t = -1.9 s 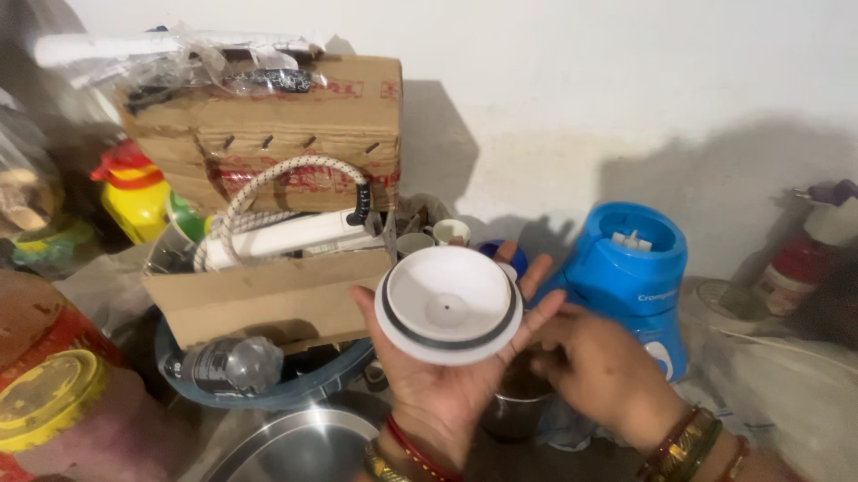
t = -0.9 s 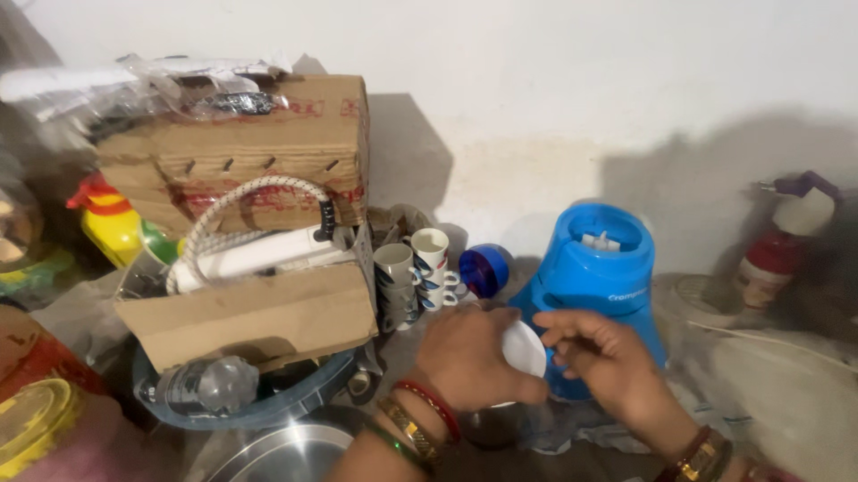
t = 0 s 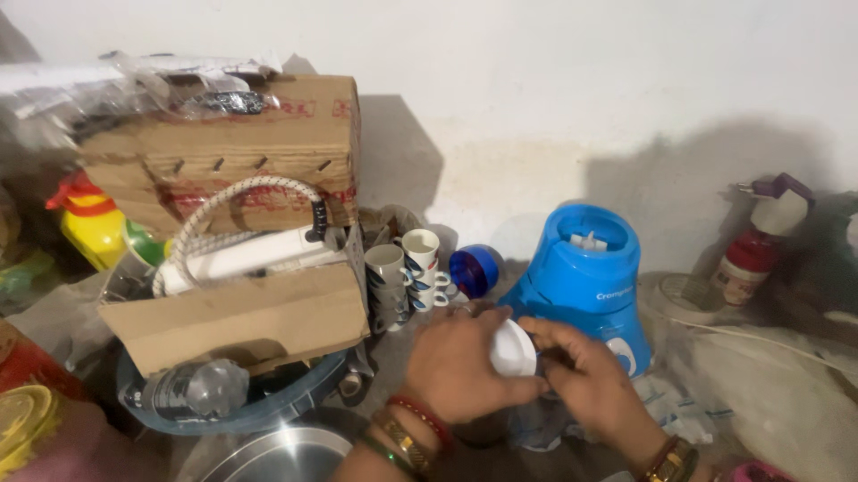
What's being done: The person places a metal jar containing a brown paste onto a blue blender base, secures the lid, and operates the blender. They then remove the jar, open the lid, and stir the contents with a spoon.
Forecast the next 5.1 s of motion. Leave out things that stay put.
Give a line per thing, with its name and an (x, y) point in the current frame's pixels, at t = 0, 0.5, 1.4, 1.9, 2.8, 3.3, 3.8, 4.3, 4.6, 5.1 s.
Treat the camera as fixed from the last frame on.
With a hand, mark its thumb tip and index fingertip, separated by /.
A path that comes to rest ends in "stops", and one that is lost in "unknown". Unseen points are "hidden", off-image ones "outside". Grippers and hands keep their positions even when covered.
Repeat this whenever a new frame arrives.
white plastic jar lid: (508, 348) (481, 358) (628, 106) (625, 122) (649, 135) (664, 144) (649, 131) (661, 142) (660, 137) (657, 143)
steel blender jar: (491, 415) (488, 409) (664, 141) (663, 149) (718, 166) (693, 173) (680, 180) (686, 196) (677, 192) (673, 191)
left hand: (535, 389)/(504, 313) (426, 324)/(428, 299) (610, 68)/(588, 89) (592, 90)/(586, 111) (676, 154)/(629, 158) (683, 180)/(666, 129) (725, 158)/(651, 124) (718, 167)/(658, 126) (712, 165)/(650, 124) (681, 186)/(656, 123)
right hand: (544, 366)/(521, 326) (512, 438)/(498, 343) (626, 181)/(644, 137) (623, 191)/(648, 150) (626, 260)/(645, 198) (570, 293)/(617, 229) (660, 377)/(665, 382) (652, 397)/(650, 394) (653, 356)/(665, 338) (612, 269)/(653, 203)

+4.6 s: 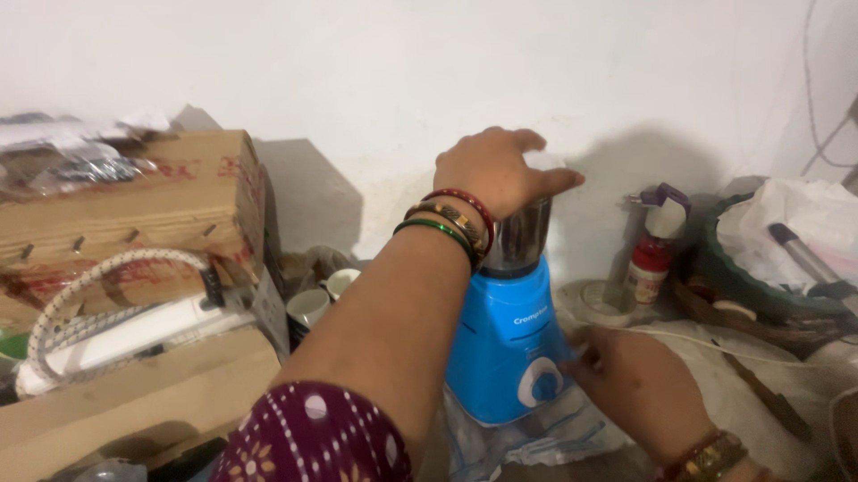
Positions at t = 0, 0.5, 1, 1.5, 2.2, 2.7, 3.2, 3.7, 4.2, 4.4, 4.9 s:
left hand: (580, 186)/(532, 148) (558, 207)/(535, 147) (556, 199)/(525, 148) (561, 215)/(529, 140) (567, 161)/(534, 151) (567, 164)/(533, 153) (582, 165)/(530, 152) (585, 185)/(523, 174) (580, 183)/(522, 177) stops
right hand: (564, 363)/(575, 343) (516, 287)/(547, 219) (493, 314)/(507, 244) (555, 341)/(574, 339) (551, 383)/(552, 420) (548, 380)/(552, 419) (545, 381)/(550, 415) (546, 385)/(553, 415) (548, 388)/(559, 415) (546, 396)/(552, 397) (551, 388)/(555, 418)

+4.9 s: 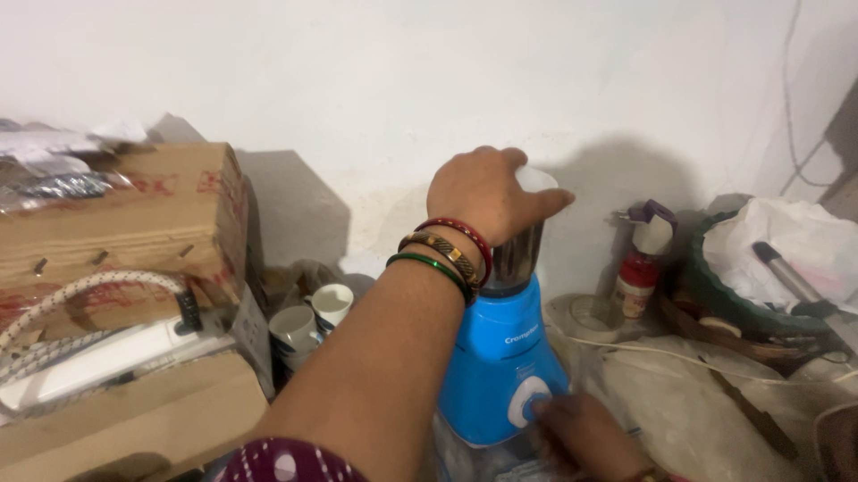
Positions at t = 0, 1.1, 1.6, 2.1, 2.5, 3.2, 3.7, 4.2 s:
right hand: (539, 406)/(543, 437) (538, 411)/(545, 416) (539, 405)/(544, 437) (535, 402)/(544, 439) (536, 404)/(545, 437) (539, 418)/(543, 419) (545, 420)/(537, 415) (537, 407)/(550, 439)

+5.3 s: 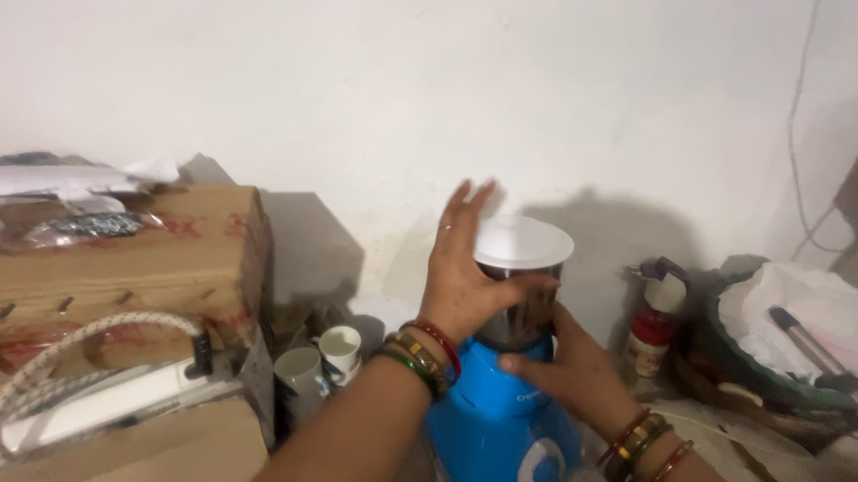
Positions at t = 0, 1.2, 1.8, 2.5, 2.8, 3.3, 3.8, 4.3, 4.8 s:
white plastic jar lid: (519, 241) (470, 180) (331, 366) (230, 424) (285, 455) outside outside outside outside
steel blender jar: (519, 305) (494, 246) (350, 442) outside outside outside outside outside outside
left hand: (548, 283)/(484, 185) (513, 200)/(423, 163) (381, 411)/(254, 335) outside/(139, 393) outside/(218, 425) outside/(297, 444) outside/(325, 460) outside/(346, 470) outside
right hand: (502, 362)/(534, 297) (485, 390)/(529, 312) (496, 388)/(555, 327) outside outside outside outside outside outside

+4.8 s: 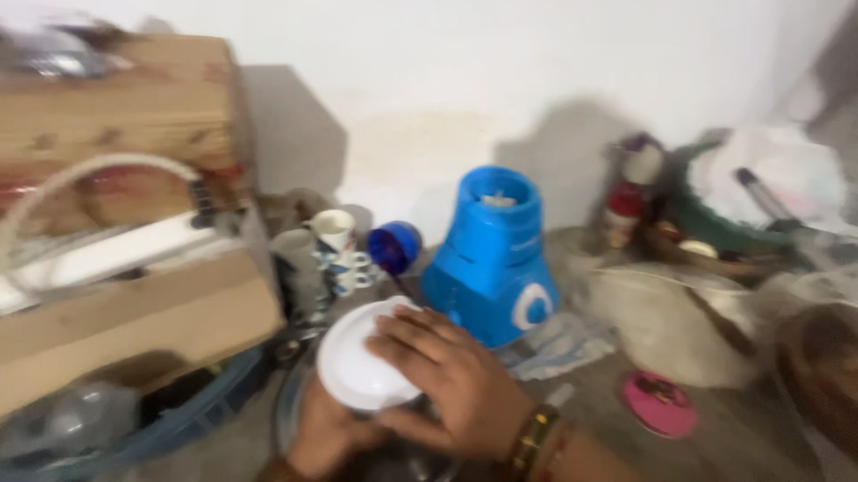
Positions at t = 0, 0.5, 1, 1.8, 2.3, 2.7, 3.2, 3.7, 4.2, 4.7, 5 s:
white plastic jar lid: (370, 353) (369, 328) (368, 330) (363, 331) (346, 322) (310, 331) (291, 324) (262, 340) (168, 349) (607, 424) (583, 416)
steel blender jar: (375, 410) (371, 406) (372, 410) (374, 402) (384, 391) (368, 397) (363, 395) (359, 384) (363, 352) (370, 342) (371, 341)
left hand: (392, 420)/(377, 336) (407, 414)/(374, 322) (407, 429)/(374, 318) (404, 406)/(363, 312) (373, 408)/(351, 305) (402, 412)/(339, 315) (396, 404)/(310, 320) (380, 401)/(347, 316) (385, 405)/(332, 305) (393, 400)/(333, 305) (399, 406)/(333, 314)
right hand: (386, 415)/(378, 340) (384, 398)/(388, 322) (395, 397)/(388, 321) (398, 401)/(381, 309) (416, 385)/(412, 326) (392, 408)/(380, 300) (392, 400)/(374, 340) (393, 391)/(350, 333) (380, 320)/(357, 281) (608, 333)/(611, 346) (582, 346)/(585, 339)

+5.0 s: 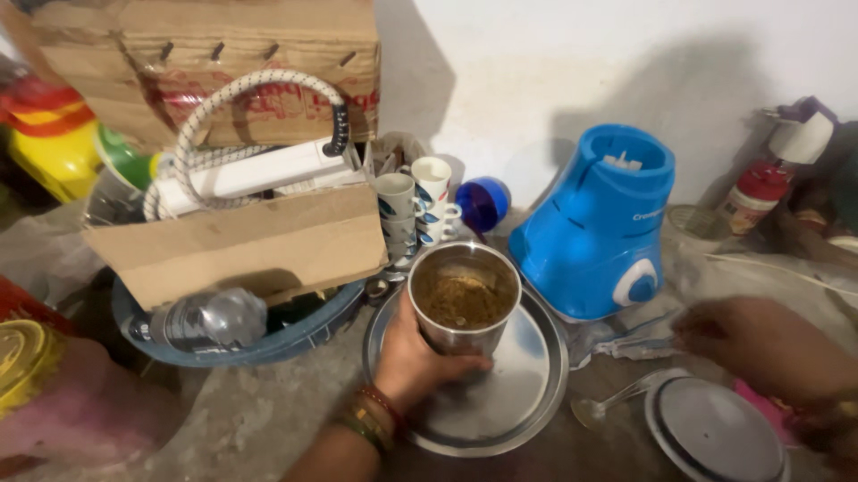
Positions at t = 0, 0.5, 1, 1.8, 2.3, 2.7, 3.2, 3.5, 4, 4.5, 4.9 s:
steel blender jar: (463, 300) (472, 310) (471, 302) (493, 311) (494, 305) (499, 308) (502, 302) (509, 316) (487, 307) (473, 305) (469, 306)
small steel spoon: (610, 400) (599, 377) (589, 356) (501, 278) (517, 282) (501, 294) (521, 295) (524, 320) (513, 298) (489, 290) (496, 271)
left hand: (486, 367)/(426, 267) (480, 366)/(429, 271) (476, 369)/(422, 265) (488, 369)/(475, 254) (488, 364)/(474, 251) (488, 369)/(479, 252) (496, 367)/(485, 251) (495, 373)/(486, 259) (486, 369)/(455, 247) (466, 355)/(441, 245) (462, 357)/(439, 247)
right hand: (681, 341)/(683, 335) (621, 400)/(614, 395) (609, 363)/(606, 360) (525, 317)/(489, 274) (547, 313)/(521, 288) (557, 335)/(515, 303) (562, 330)/(529, 299) (574, 341)/(534, 313) (541, 332)/(528, 317) (519, 313)/(495, 295) (539, 310)/(506, 285)

